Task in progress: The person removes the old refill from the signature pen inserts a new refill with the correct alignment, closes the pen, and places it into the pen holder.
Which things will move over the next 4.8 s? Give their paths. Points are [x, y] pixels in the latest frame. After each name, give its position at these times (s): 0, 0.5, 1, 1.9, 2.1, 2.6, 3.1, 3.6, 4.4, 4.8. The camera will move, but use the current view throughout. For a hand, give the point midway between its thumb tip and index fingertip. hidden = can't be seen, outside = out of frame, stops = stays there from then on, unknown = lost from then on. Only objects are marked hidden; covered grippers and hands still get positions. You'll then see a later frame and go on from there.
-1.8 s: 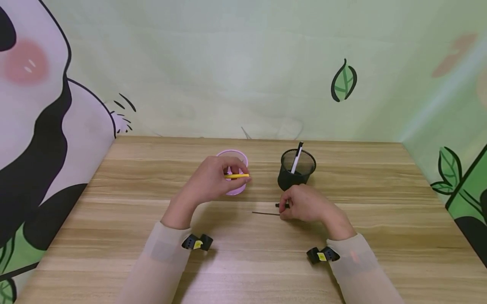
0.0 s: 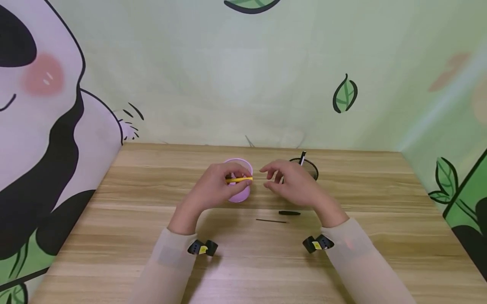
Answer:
thin pen refill: hidden hidden hidden hidden hidden [238, 187] hidden hidden [245, 169] [248, 168]
right hand: [258, 176] [247, 170] [240, 168] [243, 171] [243, 170] [241, 169] [243, 171] [243, 168] [250, 165] [255, 165]

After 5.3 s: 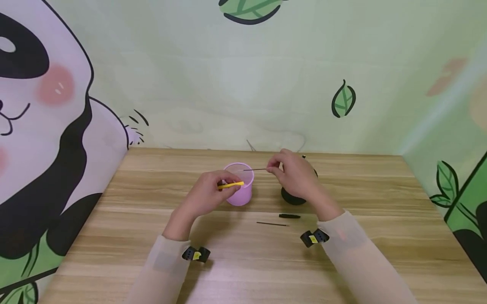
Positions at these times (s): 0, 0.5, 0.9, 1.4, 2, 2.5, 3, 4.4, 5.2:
yellow pen barrel: [231, 185] [232, 186] [237, 187] [242, 190] [249, 192] [254, 195] [255, 196] [257, 199] [257, 199]
thin pen refill: [255, 170] [263, 175] [269, 181] [271, 188] [271, 194] [272, 195] [273, 196] [273, 199] [273, 200]
left hand: [238, 184] [239, 185] [243, 186] [248, 190] [255, 192] [259, 194] [261, 195] [265, 198] [266, 199]
right hand: [263, 169] [273, 174] [279, 181] [281, 186] [280, 191] [275, 193] [275, 194] [274, 197] [273, 198]

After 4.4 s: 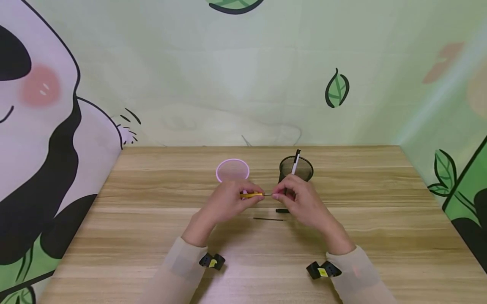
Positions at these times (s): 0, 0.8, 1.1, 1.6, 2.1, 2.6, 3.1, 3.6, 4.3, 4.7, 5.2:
yellow pen barrel: [252, 195] [252, 196] [250, 197] [249, 196] [247, 198] [247, 199] [248, 200] [248, 200] [246, 200] stops
right hand: [268, 193] [267, 194] [267, 194] [273, 199] [281, 203] [283, 206] [284, 206] [284, 206] [283, 205] [284, 203] [285, 201]

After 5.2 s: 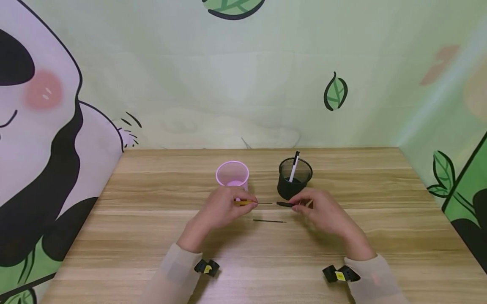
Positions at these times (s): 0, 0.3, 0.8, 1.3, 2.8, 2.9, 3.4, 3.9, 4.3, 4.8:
yellow pen barrel: [243, 203] [244, 204] [244, 203] [246, 204] [252, 207] stops
black pen grip section: [286, 204] [285, 204] [283, 205] [280, 206] [272, 207] stops
right hand: [285, 202] [284, 202] [283, 202] [279, 203] [271, 205] [271, 205] [271, 205] [270, 204] [270, 203] [270, 200]

